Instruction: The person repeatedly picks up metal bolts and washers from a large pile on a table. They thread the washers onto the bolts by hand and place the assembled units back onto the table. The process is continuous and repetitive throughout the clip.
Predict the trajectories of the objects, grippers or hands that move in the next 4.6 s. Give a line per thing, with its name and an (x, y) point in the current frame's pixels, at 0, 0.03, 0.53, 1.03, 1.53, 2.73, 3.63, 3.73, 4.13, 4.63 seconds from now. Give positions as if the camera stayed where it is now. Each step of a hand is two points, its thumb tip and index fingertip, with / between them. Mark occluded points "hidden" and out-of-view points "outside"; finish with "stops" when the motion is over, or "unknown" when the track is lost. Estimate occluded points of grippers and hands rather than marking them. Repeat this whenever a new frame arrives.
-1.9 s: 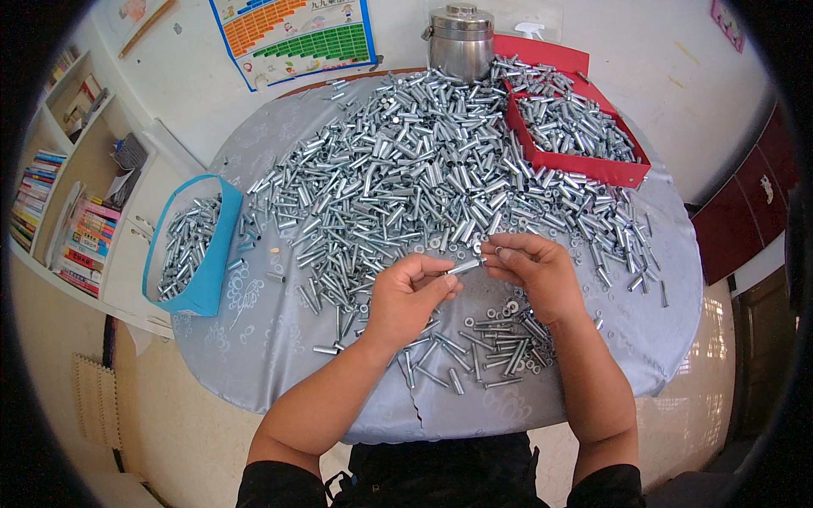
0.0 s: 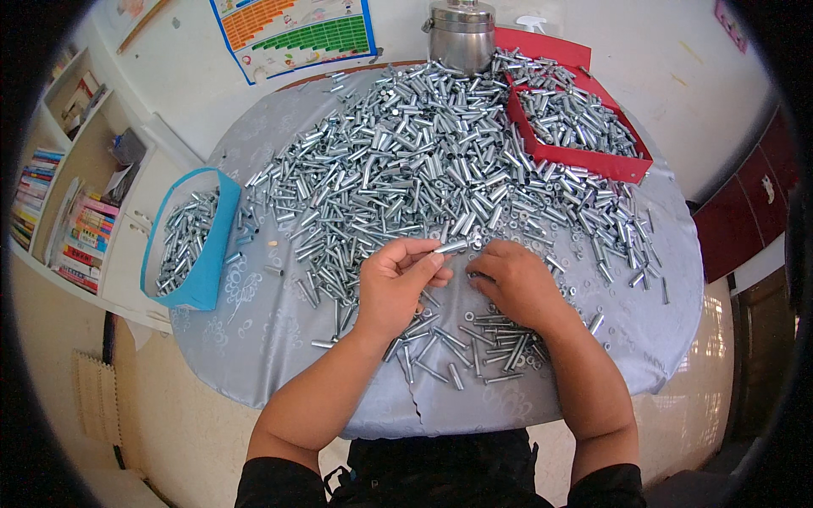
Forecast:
silver expansion bolt: (451, 246) (451, 248) (458, 255) (466, 259) (462, 260) (462, 260) (463, 262) (470, 269) hidden hidden
left hand: (437, 257)/(437, 246) (437, 258)/(437, 247) (442, 263)/(445, 251) (446, 267)/(450, 255) (445, 265)/(449, 252) (445, 266)/(450, 254) (443, 269)/(446, 250) (434, 263)/(436, 242) (422, 255)/(424, 236) (409, 247)/(413, 236)
right hand: (479, 281)/(479, 269) (479, 278)/(478, 266) (489, 257)/(483, 246) (493, 252)/(489, 260) (485, 263)/(485, 261) (484, 273)/(485, 262) (483, 266)/(478, 264) (487, 271)/(484, 271) (583, 193)/(565, 183) (563, 205)/(547, 208)

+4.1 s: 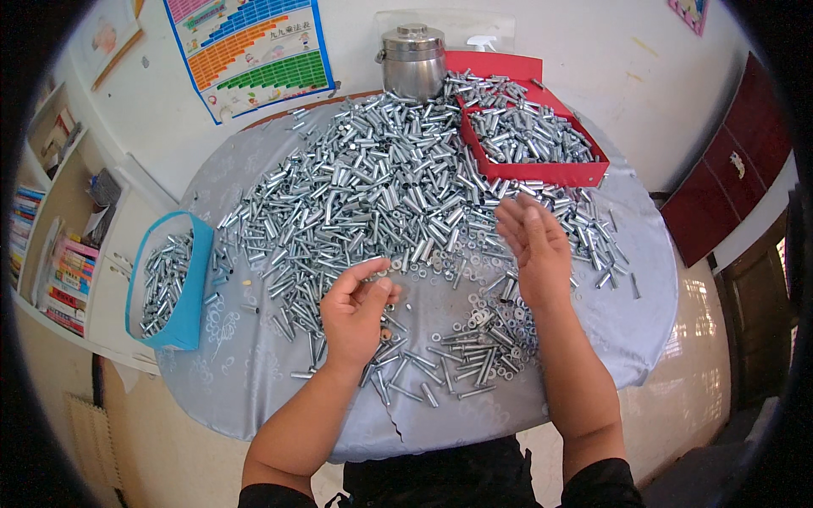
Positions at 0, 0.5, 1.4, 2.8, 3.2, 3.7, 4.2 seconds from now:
silver metal sleeve: hidden hidden hidden (456, 269) (445, 280) (426, 288) (413, 283)
left hand: (383, 284)/(384, 265) (370, 278)/(373, 267) (394, 312)/(388, 302) (402, 295)/(410, 283) (401, 294)/(409, 282) (414, 301)/(420, 283) (403, 290)/(407, 278)
right hand: (534, 207)/(516, 199) (515, 221)/(501, 225) (516, 227)/(510, 231) (464, 279)/(459, 267) (456, 287)/(448, 274) (448, 290)/(446, 282) (477, 300)/(475, 292)

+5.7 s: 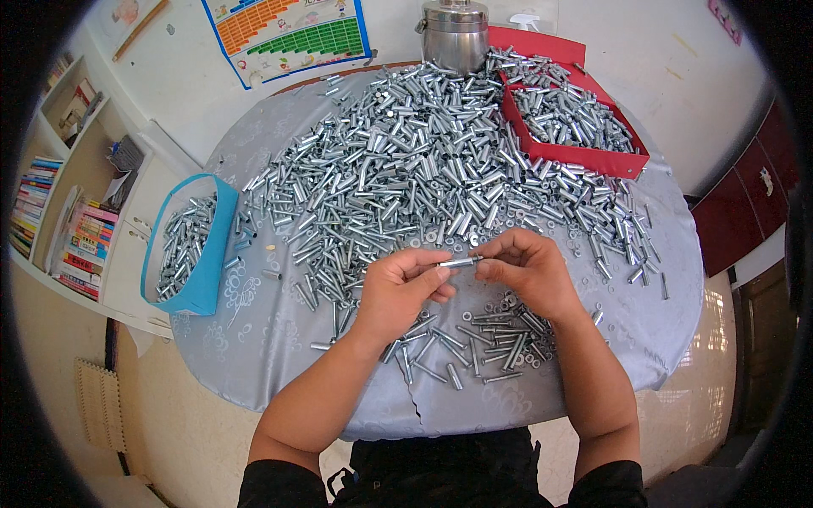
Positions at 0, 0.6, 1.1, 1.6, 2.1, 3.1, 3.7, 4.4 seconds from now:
silver expansion bolt: (457, 263) (443, 246) (443, 251) (451, 257) (447, 252) hidden (450, 254) (454, 261)
silver metal sleeve: (456, 263) (443, 246) (443, 251) (451, 257) (447, 252) hidden (450, 254) (454, 261)
small metal washer: (476, 259) (460, 242) (461, 248) (467, 254) (463, 249) hidden (466, 251) (471, 259)
left hand: (442, 269)/(448, 256) (429, 257)/(433, 243) (431, 260)/(435, 247) stops
right hand: (482, 267)/(482, 256) (484, 264)/(478, 255) (486, 273)/(482, 267) (481, 264)/(482, 254) (506, 246)/(506, 237) (484, 260)/(493, 251) (479, 259)/(476, 244) (482, 258)/(483, 263)

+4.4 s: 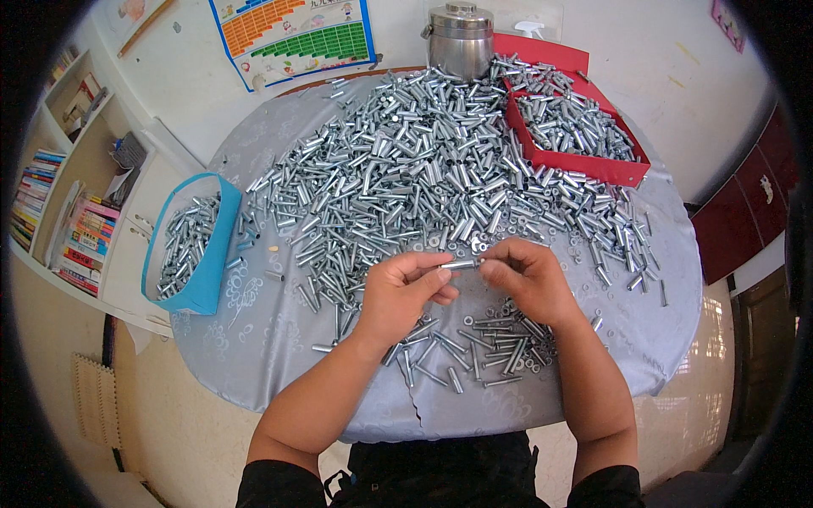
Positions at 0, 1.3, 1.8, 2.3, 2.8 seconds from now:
silver expansion bolt: (459, 265) (463, 266) (464, 268) (486, 289) hidden
silver metal sleeve: (459, 265) (463, 266) (464, 268) (486, 289) hidden
left hand: (445, 272)/(450, 257) (447, 273)/(454, 260) (447, 274)/(454, 261) (425, 255)/(425, 238) (417, 249)/(418, 232)
right hand: (486, 263)/(487, 268) (485, 271)/(484, 264) (485, 275)/(483, 265) (505, 263)/(502, 269) (577, 203)/(561, 208)

